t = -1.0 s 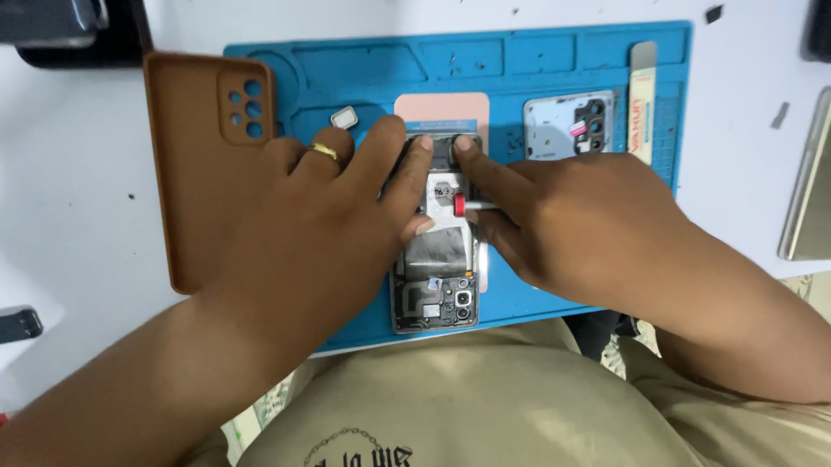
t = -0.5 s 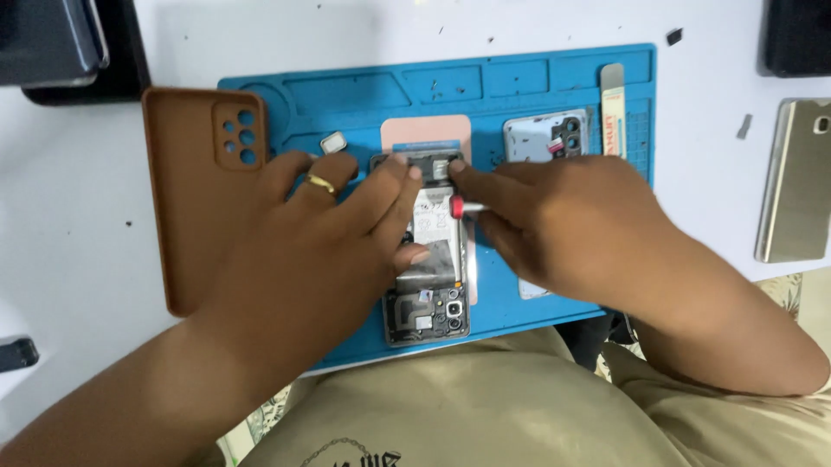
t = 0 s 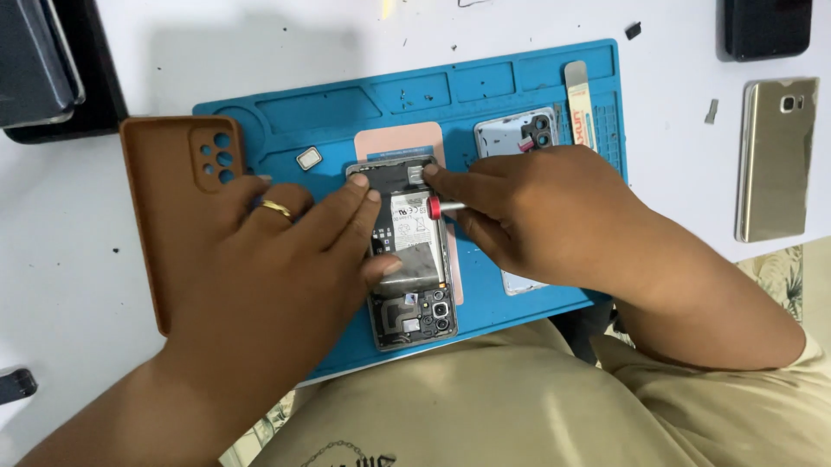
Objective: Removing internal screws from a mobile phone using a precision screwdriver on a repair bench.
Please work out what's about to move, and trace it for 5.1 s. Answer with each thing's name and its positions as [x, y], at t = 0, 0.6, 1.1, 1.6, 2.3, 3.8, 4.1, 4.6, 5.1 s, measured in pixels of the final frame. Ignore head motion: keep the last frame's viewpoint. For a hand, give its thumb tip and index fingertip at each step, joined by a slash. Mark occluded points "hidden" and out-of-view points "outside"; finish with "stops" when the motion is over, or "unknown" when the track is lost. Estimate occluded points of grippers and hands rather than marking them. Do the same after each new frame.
silver precision screwdriver with red cap: [456, 206] [599, 76] [572, 45] [558, 60] [503, 95] [463, 132] [448, 190] [429, 188] [431, 192]
left hand: [387, 263]/[370, 200] [382, 247]/[370, 198] [365, 237]/[368, 193] [359, 230]/[358, 193] [374, 267]/[374, 197] [370, 273]/[374, 201] stops
right hand: [469, 214]/[431, 182] [664, 22]/[588, 35] [516, 89]/outside [519, 86]/outside [460, 129]/[543, 11] [427, 162]/[495, 62] [416, 209]/[456, 151] [411, 217]/[439, 153] [437, 219]/[442, 175]

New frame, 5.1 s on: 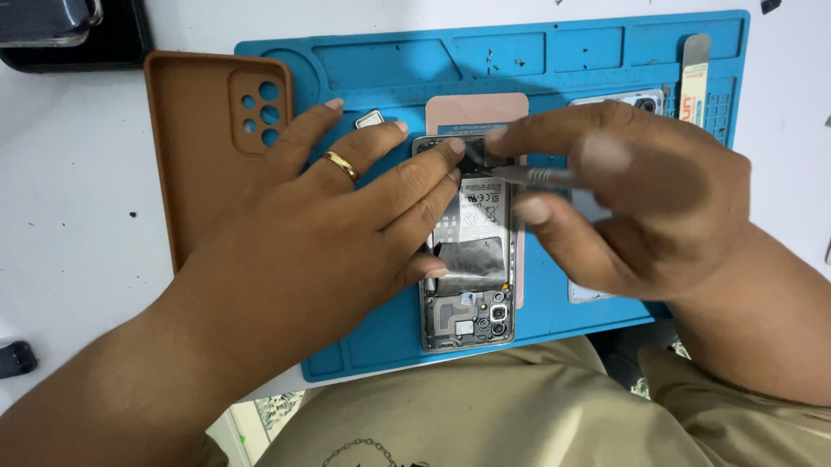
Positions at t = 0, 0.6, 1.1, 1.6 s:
left hand: [430, 266]/[447, 174] [434, 266]/[447, 176] [431, 265]/[449, 174] [394, 195]/[424, 176]
right hand: [531, 210]/[591, 156] [540, 195]/[525, 125] [514, 225]/[565, 161] [511, 219]/[565, 177]

